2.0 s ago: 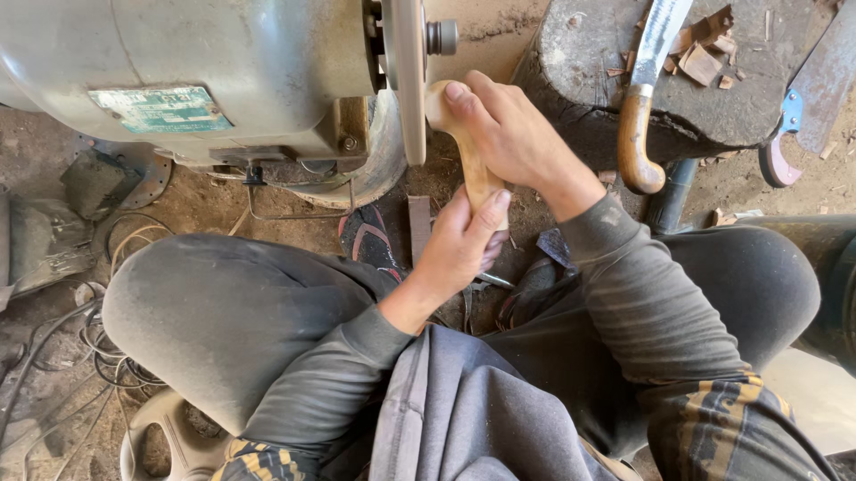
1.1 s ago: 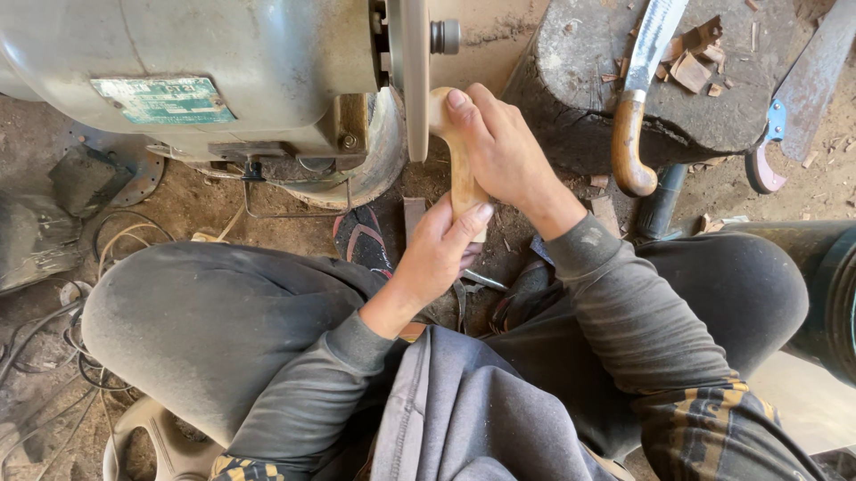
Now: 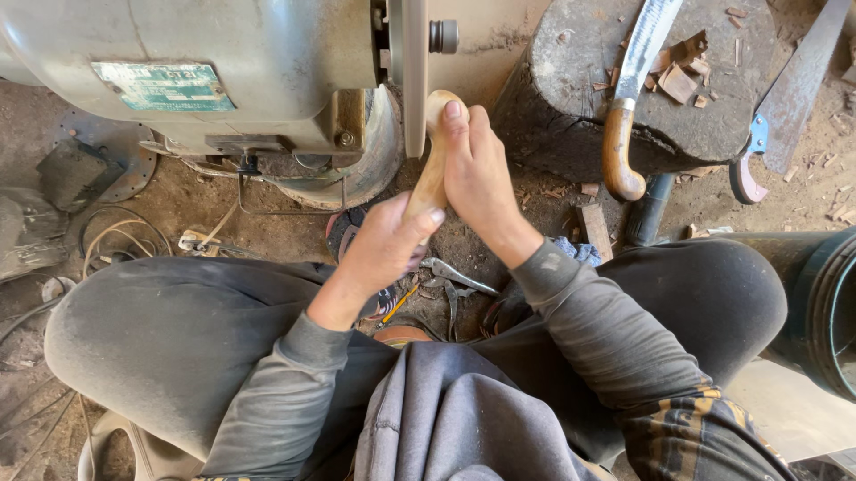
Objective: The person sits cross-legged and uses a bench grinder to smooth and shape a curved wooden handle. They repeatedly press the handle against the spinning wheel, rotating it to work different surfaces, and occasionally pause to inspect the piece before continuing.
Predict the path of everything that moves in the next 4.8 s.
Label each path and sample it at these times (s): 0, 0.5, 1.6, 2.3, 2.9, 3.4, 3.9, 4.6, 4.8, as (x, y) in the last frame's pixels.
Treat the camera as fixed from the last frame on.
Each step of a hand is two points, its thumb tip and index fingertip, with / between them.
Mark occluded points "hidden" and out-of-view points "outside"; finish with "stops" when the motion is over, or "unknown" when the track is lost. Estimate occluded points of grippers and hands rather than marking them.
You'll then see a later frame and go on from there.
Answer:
curved pale wooden handle: (431, 171) (471, 174) (471, 106) (474, 111) (475, 112) (475, 105) (471, 111) (476, 108) (489, 118)
left hand: (438, 212)/(432, 226) (497, 223)/(469, 214) (487, 117)/(506, 114) (491, 114)/(506, 107) (489, 121)/(507, 118) (498, 109)/(500, 86) (483, 127)/(499, 120) (493, 116)/(493, 96) (508, 127)/(496, 88)
right hand: (455, 108)/(454, 135) (470, 150)/(463, 149) (477, 137)/(492, 129) (490, 130)/(498, 120) (485, 139)/(498, 131) (496, 133)/(494, 98) (479, 143)/(498, 139) (489, 138)/(490, 106) (503, 147)/(481, 102)

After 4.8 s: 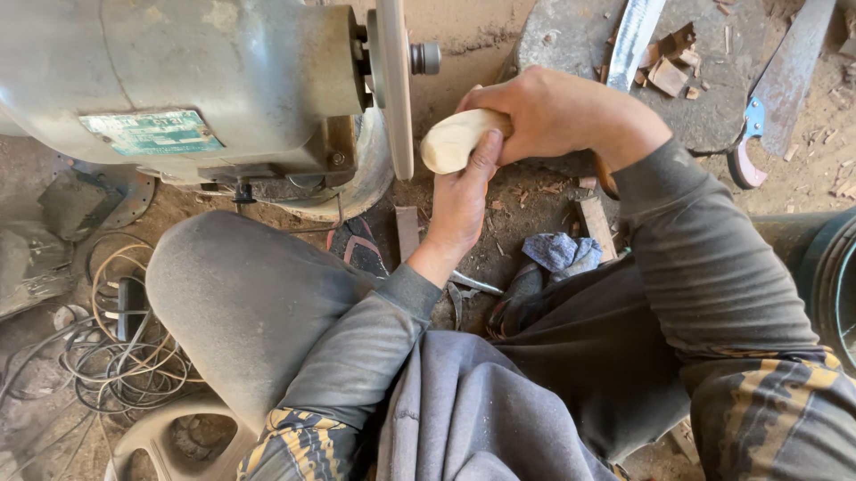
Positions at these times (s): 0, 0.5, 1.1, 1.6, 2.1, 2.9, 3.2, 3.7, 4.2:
curved pale wooden handle: (473, 131) (539, 153) (582, 152) (603, 149) (594, 135) (526, 120) (519, 102) (467, 87) (472, 91)
left hand: (492, 139)/(479, 101) (563, 213)/(511, 140) (545, 238)/(549, 183) (554, 238)/(532, 171) (531, 204)/(522, 158) (510, 153)/(514, 124) (519, 148)/(528, 125) (461, 118)/(487, 136) (456, 117)/(472, 153)
right hand: (488, 159)/(464, 116) (532, 151)/(513, 123) (630, 137)/(626, 48) (645, 119)/(628, 47) (626, 87)/(643, 41) (541, 151)/(520, 74) (534, 35)/(527, 42) (467, 12)/(458, 34) (480, 14)/(473, 35)

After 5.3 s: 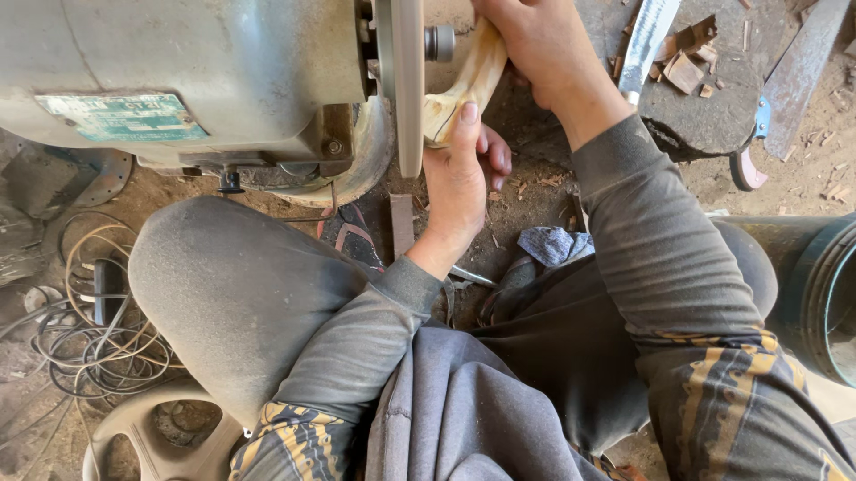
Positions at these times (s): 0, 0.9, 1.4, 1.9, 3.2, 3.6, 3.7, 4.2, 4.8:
curved pale wooden handle: (479, 75) (500, 142) (552, 140) (578, 144) (463, 117) (443, 159) (439, 170) (438, 200) (501, 177)
left hand: (466, 109)/(475, 149) (457, 122)/(490, 153) (490, 160)/(506, 149) (517, 206)/(513, 165) (466, 160)/(470, 163) (447, 174)/(454, 181) (446, 184)/(456, 184) (450, 254)/(450, 248) (484, 239)/(448, 205)
right hand: outside/(482, 22) (547, 116)/(541, 153) (586, 80)/(585, 103) (643, 112)/(639, 49) (492, 36)/(484, 30) (474, 52)/(467, 39) (471, 63)/(467, 49) (468, 161)/(471, 128) (552, 146)/(540, 101)

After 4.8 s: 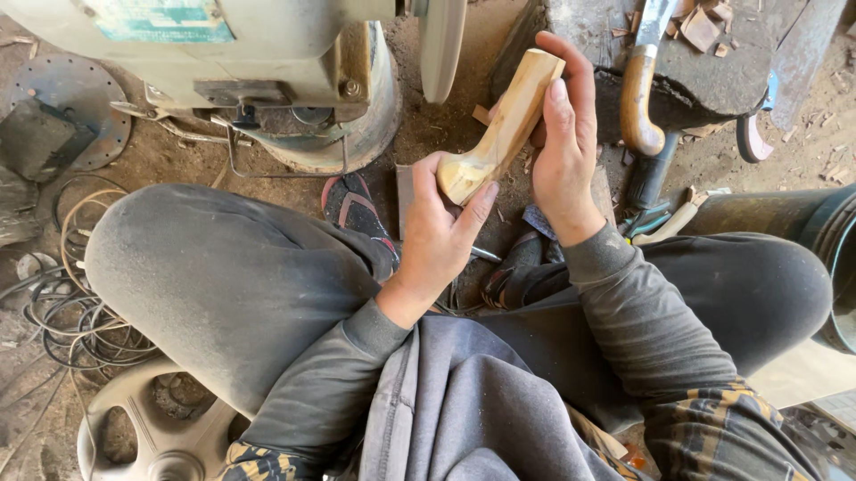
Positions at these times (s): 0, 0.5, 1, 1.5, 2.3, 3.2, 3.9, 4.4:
curved pale wooden handle: (508, 126) (496, 106) (480, 77) (479, 76) (487, 84) (465, 96) (478, 172) (482, 104)
left hand: (492, 189)/(457, 158) (485, 170)/(457, 146) (458, 142)/(457, 144) (453, 129)/(460, 130) (483, 147)/(484, 143) (451, 132)/(469, 156) (469, 235)/(453, 215) (471, 169)/(458, 158)
right hand: (558, 89)/(545, 49) (530, 68)/(531, 23) (503, 39)/(506, 4) (494, 16)/(498, 3) (506, 31)/(517, 5) (481, 17)/outside (515, 136)/(519, 87) (509, 74)/(520, 23)

